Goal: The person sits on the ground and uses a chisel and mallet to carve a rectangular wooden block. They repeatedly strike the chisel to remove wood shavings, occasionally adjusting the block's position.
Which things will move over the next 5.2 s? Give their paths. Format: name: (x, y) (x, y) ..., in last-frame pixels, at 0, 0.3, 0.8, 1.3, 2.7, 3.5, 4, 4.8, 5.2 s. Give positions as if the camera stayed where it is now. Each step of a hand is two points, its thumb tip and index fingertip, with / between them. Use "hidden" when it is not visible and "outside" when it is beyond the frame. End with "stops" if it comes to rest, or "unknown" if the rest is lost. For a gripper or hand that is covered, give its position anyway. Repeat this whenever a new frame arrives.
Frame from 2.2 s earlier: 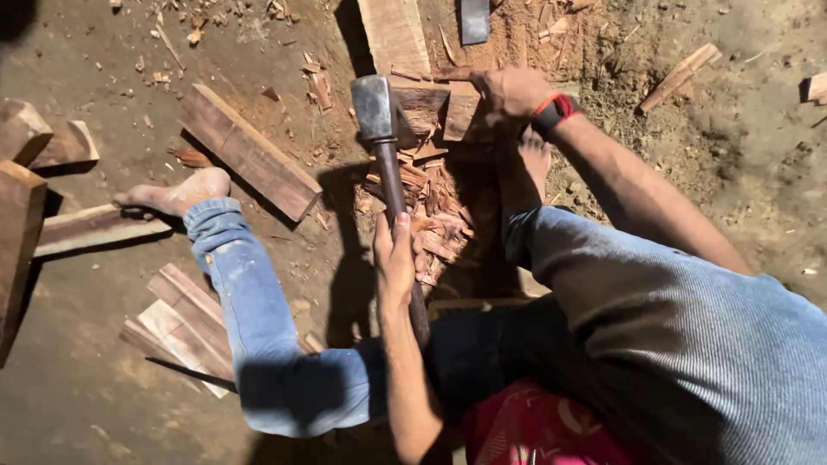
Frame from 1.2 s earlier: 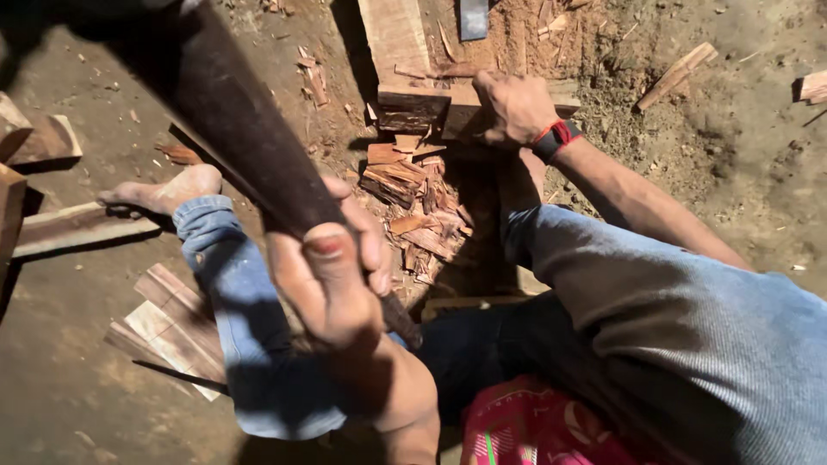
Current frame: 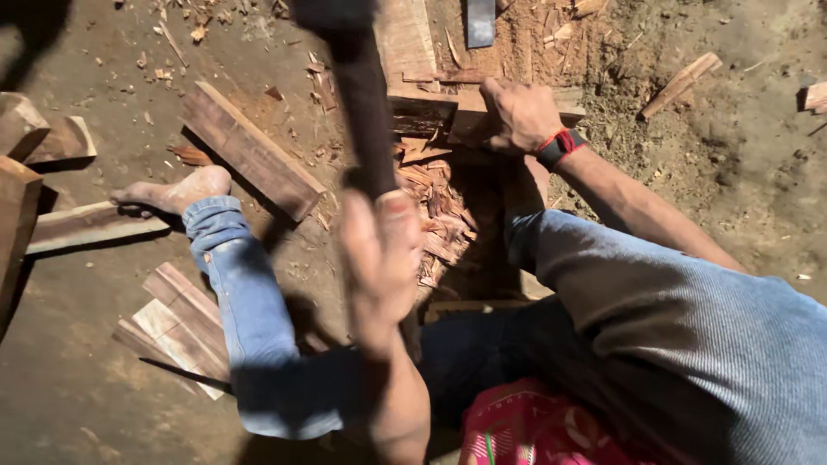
adze with steel head and dark wooden handle: (368, 129) (365, 133) (412, 154) (429, 172) (382, 177) (386, 175) (384, 142) (397, 135) (408, 146)
left hand: (404, 196)/(406, 199) (387, 200)/(396, 205) (424, 191)/(427, 199) (437, 207)/(436, 204) (402, 216)/(406, 223) (395, 216)/(405, 222) (402, 201)/(410, 206) (411, 192)/(416, 200) (420, 186)/(425, 195)
right hand: (491, 146)/(493, 90) (489, 146)/(493, 92) (490, 141)/(495, 90) (492, 137)/(490, 80) (475, 115)/(468, 60) (510, 102)/(498, 84) (500, 144)/(501, 89) (497, 147)/(506, 89) (503, 132)/(498, 90)

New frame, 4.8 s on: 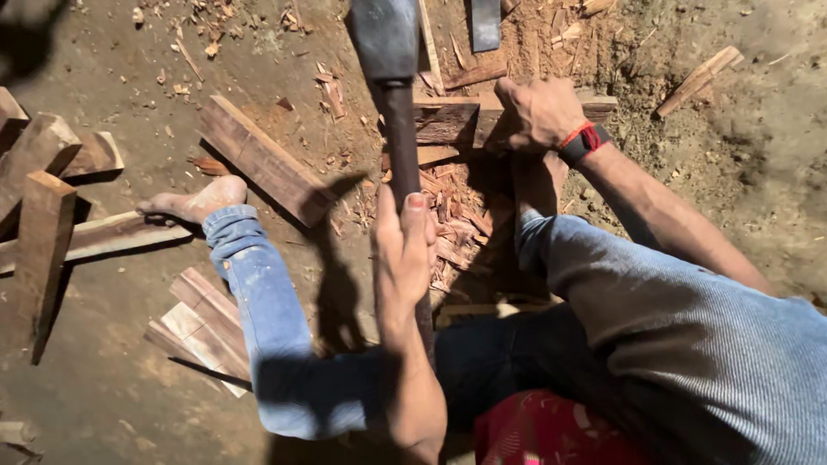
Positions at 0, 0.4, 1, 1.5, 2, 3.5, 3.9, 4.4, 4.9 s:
adze with steel head and dark wooden handle: (402, 145) (414, 155) (391, 137) (390, 149) (370, 151) (390, 141) (416, 149) (406, 148) (415, 146)
left hand: (417, 201)/(422, 209) (426, 195)/(432, 203) (408, 203)/(418, 208) (411, 215)/(417, 218) (393, 218)/(401, 214) (413, 215)/(422, 211) (430, 203)/(436, 206) (425, 206)/(431, 209) (435, 209)/(440, 214)

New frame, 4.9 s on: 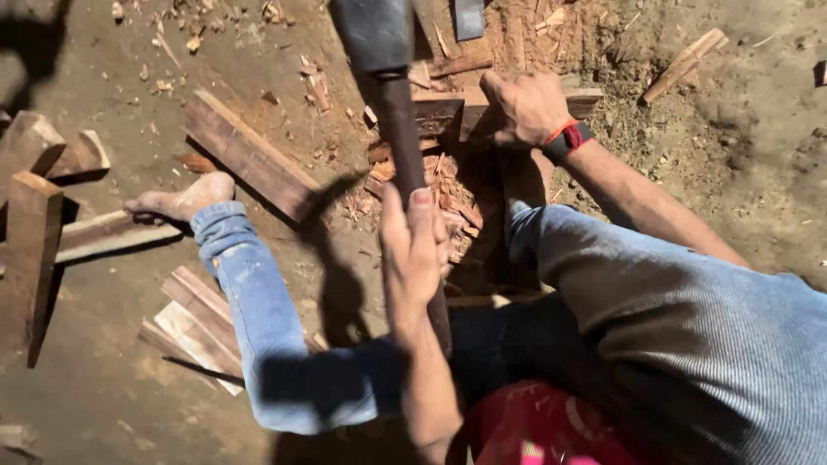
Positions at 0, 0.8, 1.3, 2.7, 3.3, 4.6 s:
adze with steel head and dark wooden handle: (402, 136) (431, 155) (427, 158) (408, 141) (429, 156) (370, 178)
notched rectangular wooden block: (494, 114) (495, 117) (495, 115) (497, 113) (498, 115) (502, 97)
left hand: (423, 199)/(429, 204) (438, 196)/(445, 199) (441, 199)/(446, 206) (433, 206)/(440, 203) (443, 204)/(446, 206) (389, 215)/(397, 225)
right hand: (499, 135)/(499, 87) (497, 137)/(497, 83) (500, 135)/(500, 85) (500, 135)/(501, 85) (499, 132)/(494, 75) (455, 140)/(433, 121)

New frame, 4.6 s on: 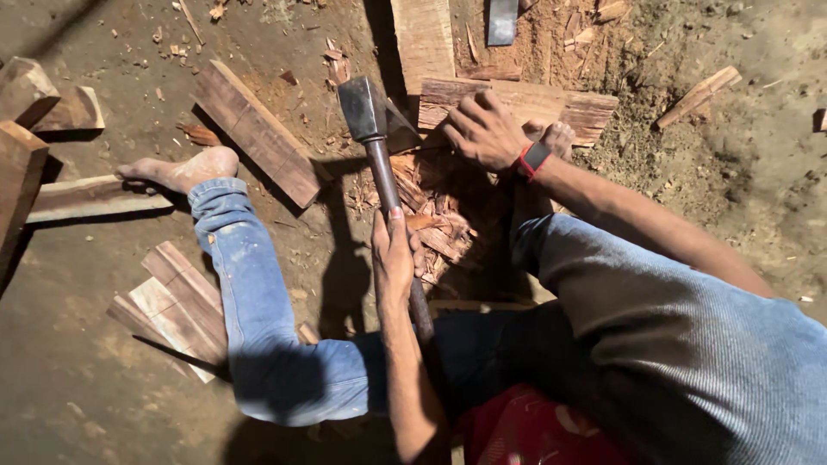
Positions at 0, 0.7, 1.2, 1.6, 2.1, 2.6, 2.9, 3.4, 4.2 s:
adze with steel head and dark wooden handle: (381, 173) (393, 169) (397, 169) (392, 173) (410, 166) (389, 138) (414, 134) (401, 122) (325, 96)
left hand: (396, 211)/(402, 222) (409, 208)/(414, 212) (414, 210)/(418, 218) (406, 214)/(416, 210) (422, 210)/(426, 220) (404, 210)/(409, 210) (424, 170)/(428, 179) (412, 176)/(419, 177) (374, 205)/(389, 182)
right hand: (465, 147)/(447, 126) (519, 116)/(502, 74) (512, 110)/(496, 48) (516, 111)/(494, 58) (505, 124)/(512, 78) (506, 136)/(513, 81) (504, 136)/(516, 82) (503, 137)/(513, 82) (509, 142)/(518, 89)

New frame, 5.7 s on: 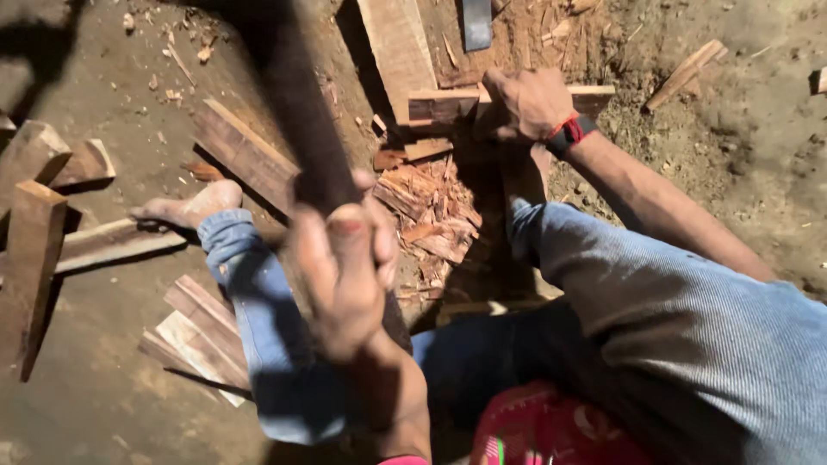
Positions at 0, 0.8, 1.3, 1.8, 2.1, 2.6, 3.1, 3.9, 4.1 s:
adze with steel head and dark wooden handle: (304, 116) (382, 133) (336, 120) (284, 118) (397, 154) (393, 144) (370, 141) (397, 171) (378, 160)
left hand: (356, 225)/(371, 206) (402, 196)/(412, 196) (381, 206)/(389, 200) (355, 231)/(369, 204) (411, 192)/(416, 200) (411, 200)/(418, 201) (394, 204)/(402, 205) (411, 212)/(417, 215) (397, 210)/(405, 216)

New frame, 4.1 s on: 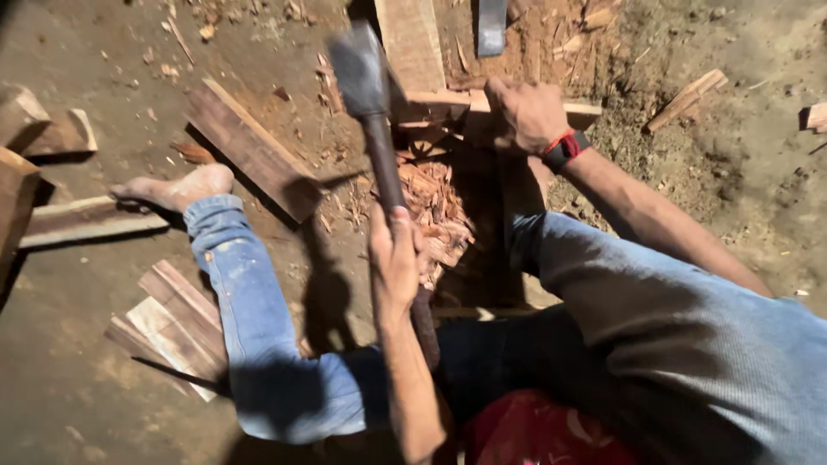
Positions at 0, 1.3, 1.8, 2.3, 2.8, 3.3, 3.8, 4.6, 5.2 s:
adze with steel head and dark wooden handle: (382, 158) (364, 132) (313, 128) (341, 124) (375, 125) (292, 109) (384, 118) (415, 135) (418, 144)
left hand: (398, 210)/(405, 217) (390, 213)/(399, 208) (362, 228)/(376, 205) (388, 224)/(397, 207) (409, 233)/(414, 224) (368, 232)/(377, 212) (404, 220)/(411, 210) (435, 201)/(433, 200) (421, 191)/(426, 199)
right hand: (496, 143)/(501, 86) (497, 146)/(508, 96) (497, 147)/(510, 93) (497, 150)/(509, 103) (492, 151)/(501, 96) stops

